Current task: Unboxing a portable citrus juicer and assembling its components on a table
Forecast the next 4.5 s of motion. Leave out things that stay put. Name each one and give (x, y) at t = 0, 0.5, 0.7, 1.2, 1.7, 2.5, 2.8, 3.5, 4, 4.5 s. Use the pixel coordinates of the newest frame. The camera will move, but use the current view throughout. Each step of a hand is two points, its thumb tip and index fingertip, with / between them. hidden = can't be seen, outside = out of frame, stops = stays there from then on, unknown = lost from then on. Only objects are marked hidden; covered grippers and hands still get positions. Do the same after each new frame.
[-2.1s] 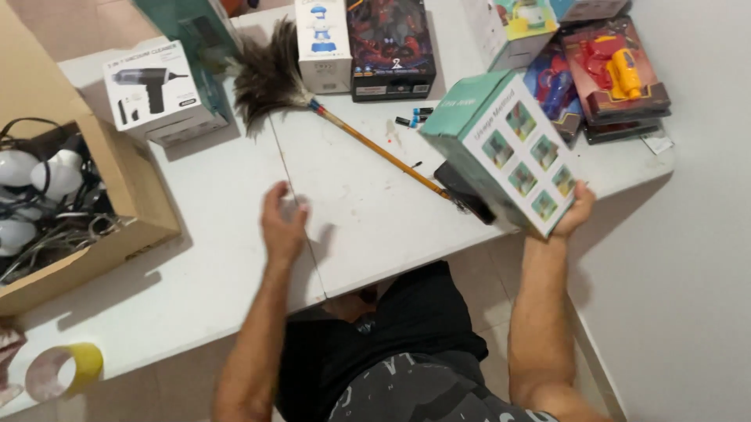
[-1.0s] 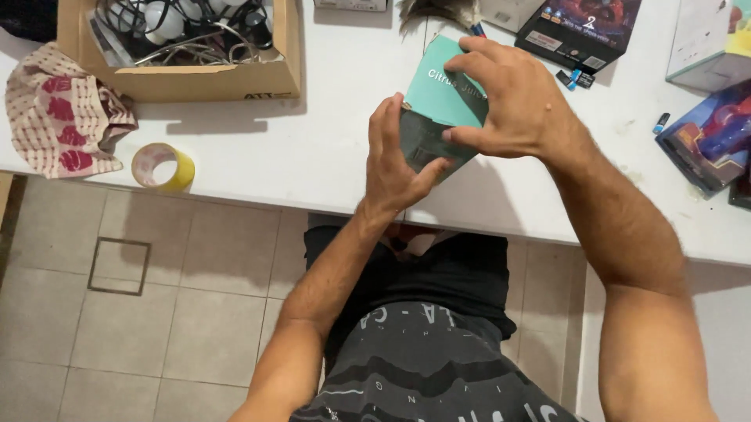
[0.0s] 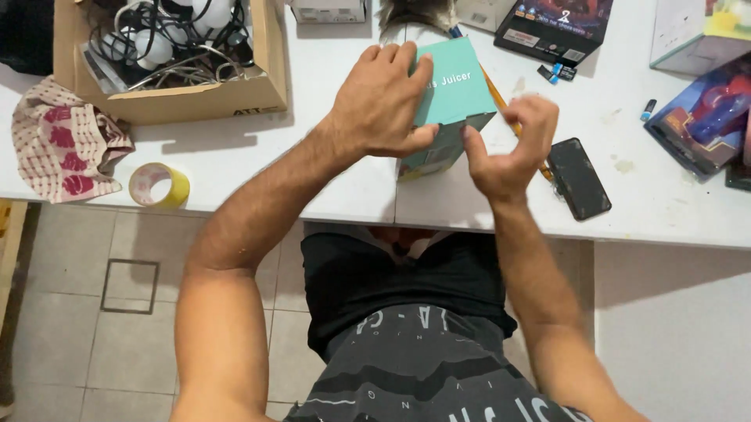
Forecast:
teal citrus juicer box: (446, 105) (459, 103) (458, 105) (457, 100) (463, 100) (453, 104) (451, 108) (442, 84) (440, 83) (449, 53)
left hand: (438, 127)/(424, 58) (443, 132)/(434, 59) (442, 135)/(433, 62) (449, 132)/(426, 61) (454, 122)/(422, 78) (450, 131)/(453, 61) (456, 116)/(449, 68) outside/(450, 7) outside (432, 89)/(443, 80)
right hand: (468, 124)/(496, 110) (464, 123)/(464, 129) (464, 120)/(466, 133) (453, 144)/(464, 138) (469, 126)/(472, 123) (451, 129)/(459, 124) (455, 129)/(457, 125) (456, 132)/(457, 127) (453, 104)/(473, 66) (458, 114)/(481, 55)

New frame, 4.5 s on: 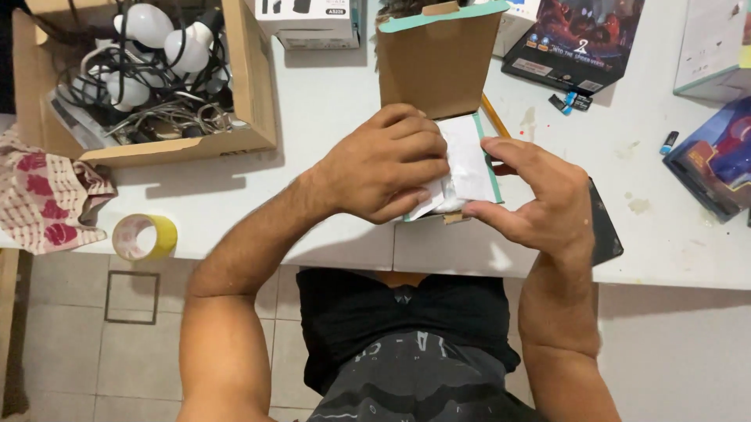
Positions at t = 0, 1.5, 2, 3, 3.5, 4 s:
teal citrus juicer box: (452, 147) (411, 196) (420, 196) (409, 202) (426, 196) (434, 193)
left hand: (432, 194)/(445, 173) (414, 237)/(368, 195) (423, 238)/(378, 194) (385, 168)/(354, 185) (393, 190)/(383, 148) (400, 192)/(384, 133)
right hand: (461, 209)/(487, 147) (452, 191)/(466, 163) (458, 174)/(477, 167) (439, 179)/(443, 133) (499, 132)/(484, 86) (491, 131)/(504, 88)

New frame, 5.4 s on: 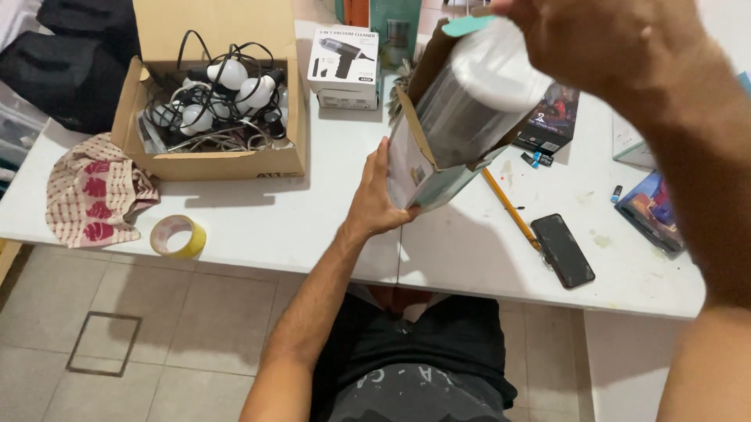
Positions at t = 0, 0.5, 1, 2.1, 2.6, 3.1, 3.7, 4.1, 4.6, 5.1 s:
teal citrus juicer box: (440, 147) (392, 139) (357, 124) stops
clear juicer body: hidden hidden (479, 170) (442, 182) (446, 179) (446, 181) (451, 181) (448, 180) (443, 185) (449, 181)
white and gray juicer lid: hidden hidden (513, 119) (459, 153) (459, 152) (465, 152) (535, 163) (484, 218) stops
clear plastic bag: hidden hidden (489, 154) (437, 199) (437, 212) hidden hidden hidden hidden hidden
left hand: (418, 212)/(384, 136) (386, 199)/(345, 139) (353, 183)/(329, 166) (421, 230)/(416, 175) (453, 211)/(422, 134) (444, 218)/(428, 165) (437, 223)/(425, 167) stops

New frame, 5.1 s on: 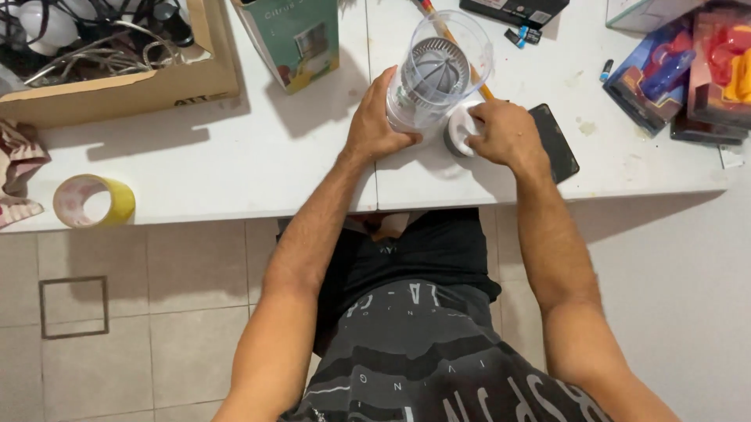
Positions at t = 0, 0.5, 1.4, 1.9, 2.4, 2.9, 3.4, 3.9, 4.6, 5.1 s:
white and gray juicer lid: (466, 130) (497, 131) (478, 166) (472, 167) (481, 159) (470, 187) (468, 196) (453, 207) (487, 145) (487, 145)
gray reamer cone with strainer: (435, 70) (428, 73) (434, 69) (434, 69) (434, 69) (434, 69) (434, 69) (434, 69) (434, 69) (440, 55)
left hand: (418, 141)/(393, 69) (418, 144)/(389, 70) (494, 214)/(464, 129) (485, 213)/(453, 128) (466, 197)/(438, 107) (480, 193)/(459, 150) (484, 196)/(473, 166) (434, 256)/(430, 190) (358, 196)/(353, 192) (356, 193)/(360, 182)
right hand: (473, 136)/(476, 118) (504, 136)/(504, 109) (492, 183)/(495, 151) (496, 190)/(490, 144) (465, 193)/(506, 138) (467, 222)/(492, 162) (524, 248)/(475, 170) (467, 242)/(449, 171) (498, 100)/(530, 57) (460, 36)/(468, 42)

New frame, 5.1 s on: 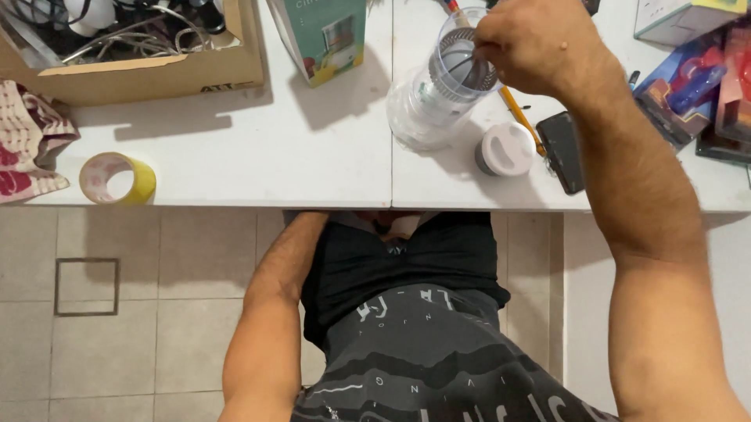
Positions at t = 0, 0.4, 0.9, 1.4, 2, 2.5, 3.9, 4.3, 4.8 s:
clear juicer body: (439, 91) (439, 91) (439, 91) (455, 86) (440, 81) (442, 82) (447, 84) (452, 85) (462, 89)
gray reamer cone with strainer: (466, 63) (498, 81) (527, 96) stops
left hand: (372, 194)/(377, 185) (372, 187)/(378, 172) (467, 144)/(472, 120) (465, 144)/(452, 124) (479, 140)/(459, 126) (484, 146)/(472, 118) (462, 130)/(455, 118) (447, 130)/(449, 113) (439, 127)/(440, 104)

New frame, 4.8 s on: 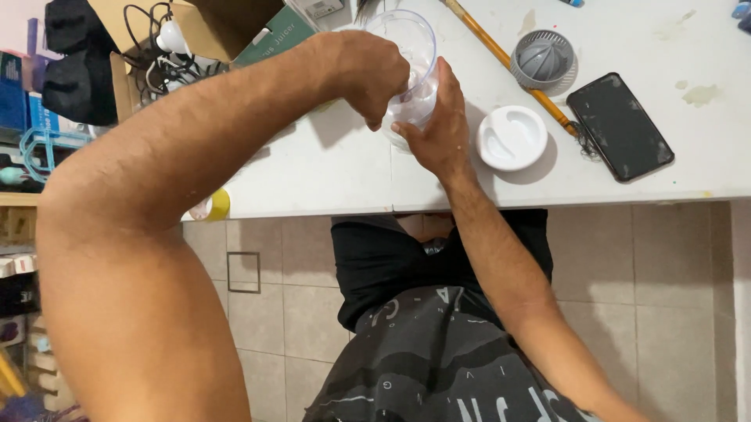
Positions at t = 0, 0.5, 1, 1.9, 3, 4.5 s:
white and gray juicer lid: (512, 138) (512, 138) (512, 138) (512, 138) (512, 138) (393, 45)
gray reamer cone with strainer: (542, 60) (542, 60) (536, 51) outside (397, 72) (435, 67)
small coiled white cable: hidden (334, 64) (346, 119) (330, 118) (325, 122) (325, 122)
left hand: (374, 124)/(386, 98) (322, 138)/(337, 75) (358, 146)/(343, 115) (353, 144)/(331, 123) (443, 130)/(392, 75) (437, 136)/(392, 80)
right hand: (389, 122)/(444, 61) (434, 121)/(457, 57) (556, 33)/(554, 33) outside (411, 51)/(417, 42) (390, 110)/(351, 1)

